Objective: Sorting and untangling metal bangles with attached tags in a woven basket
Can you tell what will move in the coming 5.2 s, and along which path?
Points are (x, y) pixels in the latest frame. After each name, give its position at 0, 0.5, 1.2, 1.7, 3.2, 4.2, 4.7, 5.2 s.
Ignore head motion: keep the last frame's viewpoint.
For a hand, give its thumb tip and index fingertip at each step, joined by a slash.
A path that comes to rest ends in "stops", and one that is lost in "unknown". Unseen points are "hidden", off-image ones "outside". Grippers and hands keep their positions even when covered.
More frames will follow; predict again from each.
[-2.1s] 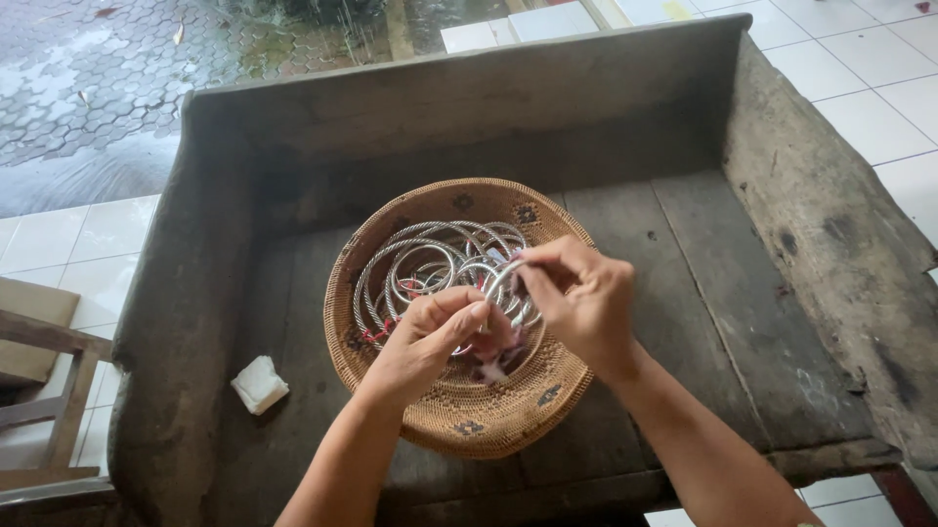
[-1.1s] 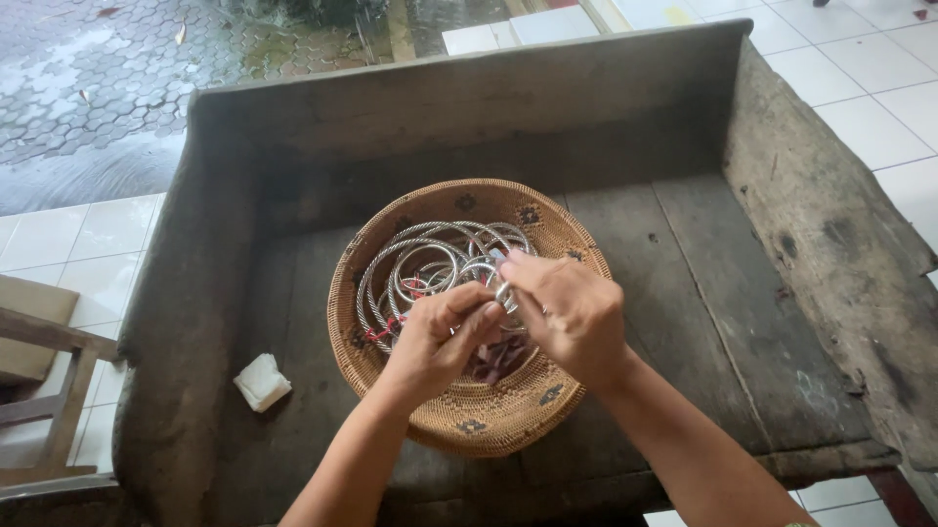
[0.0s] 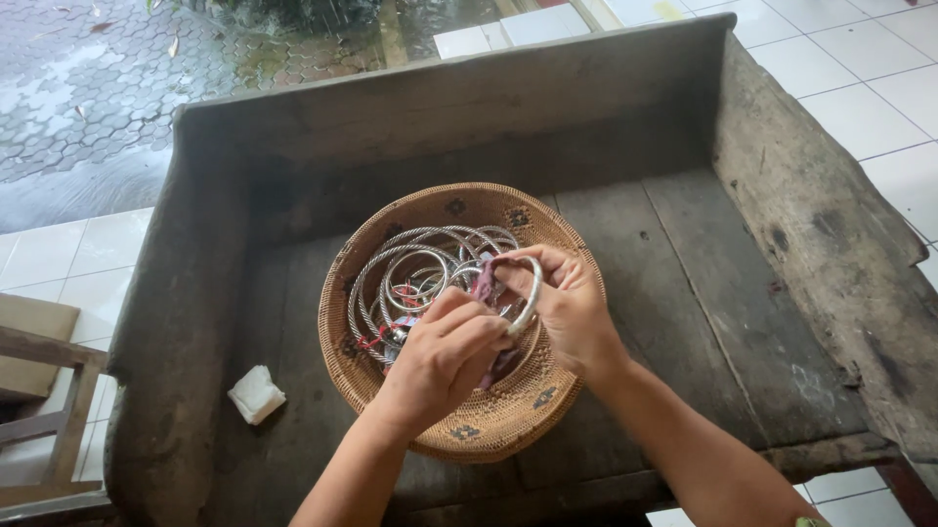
smooth silver bangle with tag: (519, 296) (516, 295) (497, 282) (493, 298) (492, 294) (502, 294) (487, 284) (479, 300)
small purple cloth: (487, 277) (494, 279) (513, 273) (499, 276) (497, 270) (498, 276) (505, 278) (497, 275)
left hand: (500, 341)/(508, 341) (498, 336)/(506, 347) (488, 316)/(506, 338) (485, 312)/(496, 342) (482, 309)/(494, 329) (488, 325)/(503, 345) (471, 300)/(499, 324) (482, 310)/(489, 347)
right hand: (491, 266)/(494, 258) (496, 273)/(499, 260) (506, 265)/(506, 260) (503, 279)/(497, 276) (498, 273)/(500, 268) (495, 271)/(498, 262) (507, 263)/(512, 259) (494, 298)/(483, 298)

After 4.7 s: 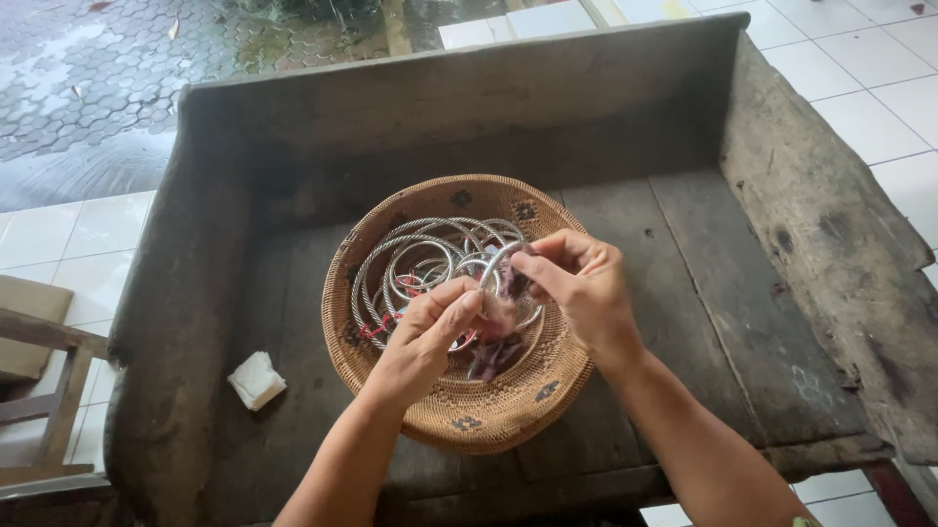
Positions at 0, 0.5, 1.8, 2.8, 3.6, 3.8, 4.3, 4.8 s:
smooth silver bangle with tag: (494, 277) (486, 293) (504, 284) (506, 285) (505, 288) (509, 291) (501, 296) (499, 300)
left hand: (479, 292)/(506, 318) (489, 303)/(495, 340) (486, 309)/(501, 320) (492, 318)/(503, 328) (489, 316)/(502, 330) (495, 322)/(502, 336) (491, 307)/(502, 332) (487, 305)/(498, 334)
right hand: (514, 256)/(520, 253) (501, 292)/(490, 291) (511, 258)/(512, 252) (510, 262)/(508, 249) (511, 265)/(505, 257) (489, 283)/(488, 283) (511, 278)/(501, 267) (509, 285)/(492, 271)

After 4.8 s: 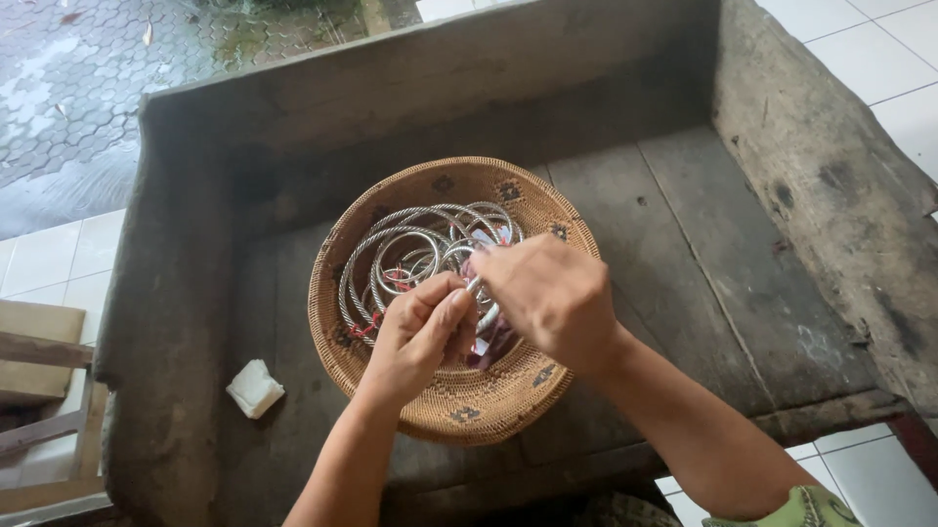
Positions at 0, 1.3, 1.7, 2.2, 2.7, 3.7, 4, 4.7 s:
smooth silver bangle with tag: (475, 290) (469, 289) (487, 277) (494, 284) (454, 282) (454, 283) (466, 288) (475, 290)
small purple cloth: (473, 263) (474, 252) (473, 255) (461, 273) (456, 285) (463, 266) (486, 262) (463, 255)
left hand: (464, 296)/(480, 324) (467, 296)/(488, 319) (472, 316)/(485, 333) (474, 323)/(490, 341) (392, 254)/(424, 232) (407, 248)/(462, 229) (455, 280)/(481, 241) (490, 328)/(472, 248)
right hand: (483, 274)/(464, 261) (471, 280)/(451, 268) (488, 257)/(480, 242) (464, 273)/(470, 274) (457, 305)/(460, 286) (475, 271)/(480, 262) (471, 273)/(488, 267) (480, 260)/(477, 249)

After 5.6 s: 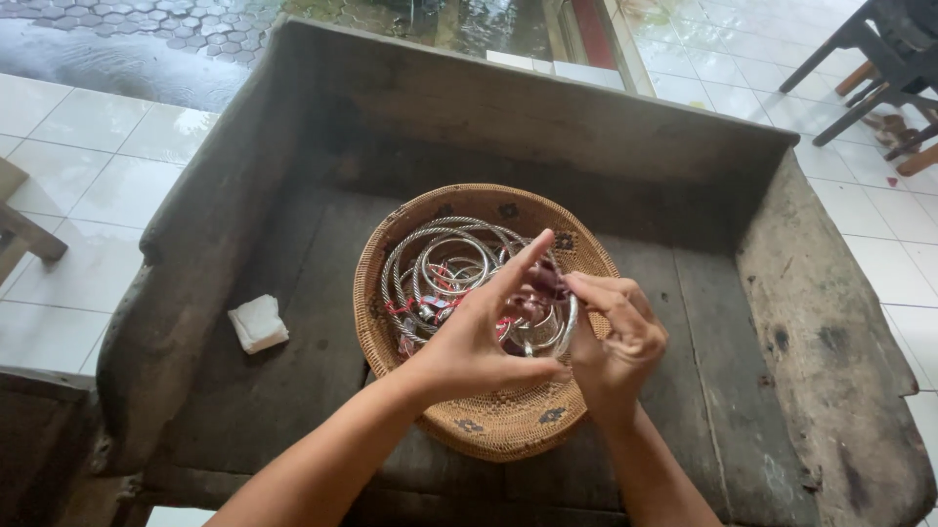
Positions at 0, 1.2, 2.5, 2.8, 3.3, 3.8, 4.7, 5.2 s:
smooth silver bangle with tag: (555, 319) (543, 338) (550, 337) (562, 329) (544, 343) (563, 333) (546, 336) (550, 331)
small purple cloth: (544, 281) (533, 309) (542, 302) (553, 285) (539, 311) (558, 284) (543, 299) (533, 300)
left hand: (569, 376)/(555, 229) (558, 348)/(554, 321) (548, 374)/(553, 315) (563, 383)/(572, 281) (558, 358)/(552, 323) (570, 389)/(574, 289) (551, 353)/(548, 333) (541, 337)/(535, 326)
right hand: (562, 293)/(567, 285) (553, 329)/(551, 320) (559, 313)/(558, 309) (569, 294)/(573, 289) (555, 339)/(553, 323) (573, 297)/(576, 292) (564, 306)/(564, 300) (548, 299)/(550, 290)

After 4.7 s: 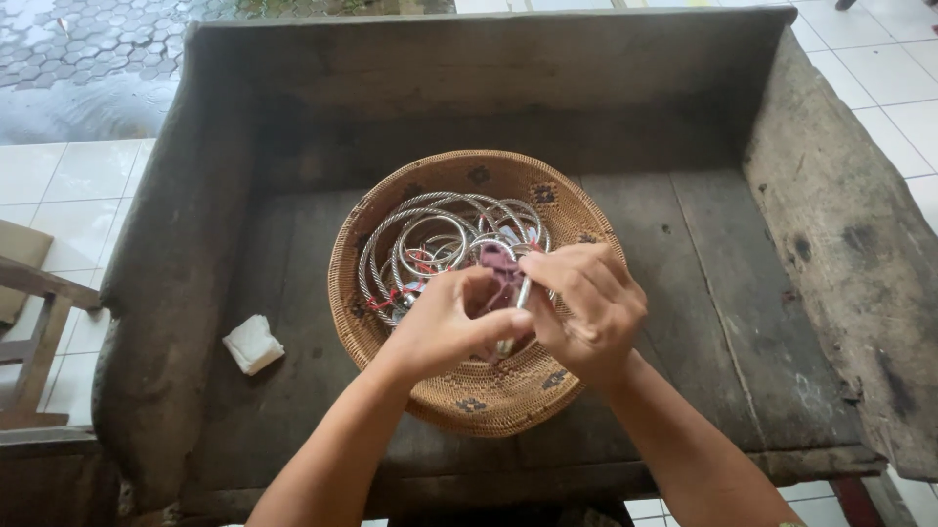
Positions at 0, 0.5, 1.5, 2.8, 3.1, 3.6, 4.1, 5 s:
smooth silver bangle with tag: (516, 305) (521, 298) (534, 300) (543, 281) (531, 271) (523, 274) (515, 268) (516, 268)
small purple cloth: (500, 269) (498, 269) (508, 250) (515, 258) (533, 234) (526, 245) (525, 240) (628, 196)
left hand: (525, 321)/(525, 298) (514, 306)/(507, 295) (504, 296)/(501, 290) (541, 325)/(537, 317) (523, 301)/(527, 296) (505, 293)/(517, 302) (471, 265)/(504, 257) (499, 280)/(512, 287)
right hand: (524, 271)/(522, 265) (511, 265)/(513, 256) (514, 265)/(520, 247) (532, 265)/(535, 250) (551, 250)/(553, 242) (553, 253)/(551, 251) (544, 254)/(543, 245) (630, 203)/(632, 179)

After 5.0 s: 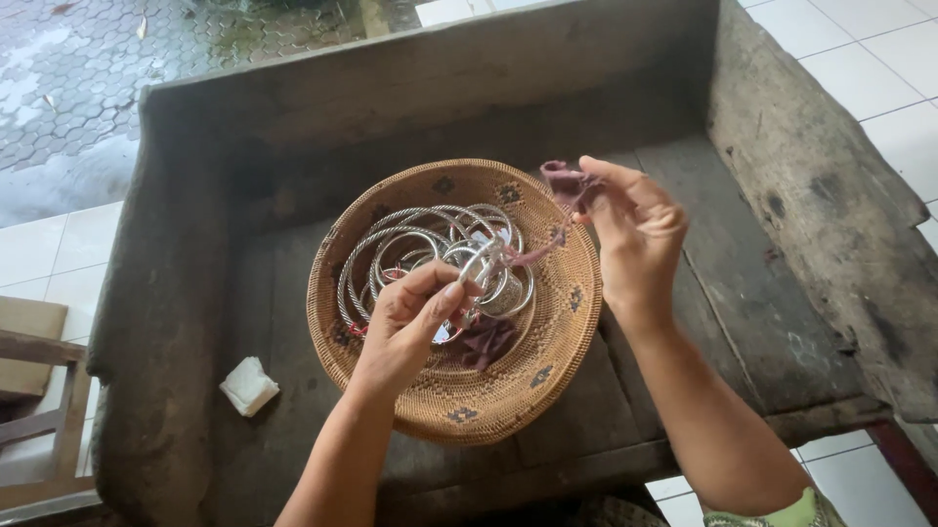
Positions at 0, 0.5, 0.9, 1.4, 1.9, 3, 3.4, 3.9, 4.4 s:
small purple cloth: (569, 186) (457, 257) (484, 235) (496, 242) (491, 240) (476, 241) (469, 253) (495, 236) (475, 249)
left hand: (460, 287)/(477, 291) (467, 291)/(480, 301) (489, 301)/(491, 322) (487, 300)/(496, 314) (469, 293)/(490, 313) (471, 290)/(479, 313) (455, 304)/(470, 328) (480, 297)/(495, 310) (474, 291)/(483, 314)
right hand: (573, 192)/(569, 168) (478, 288)/(446, 266) (506, 251)/(478, 237) (504, 242)/(488, 230) (502, 243)/(487, 224) (492, 269)/(465, 249) (487, 261)/(476, 244) (505, 241)/(495, 230) (481, 274)/(463, 260)

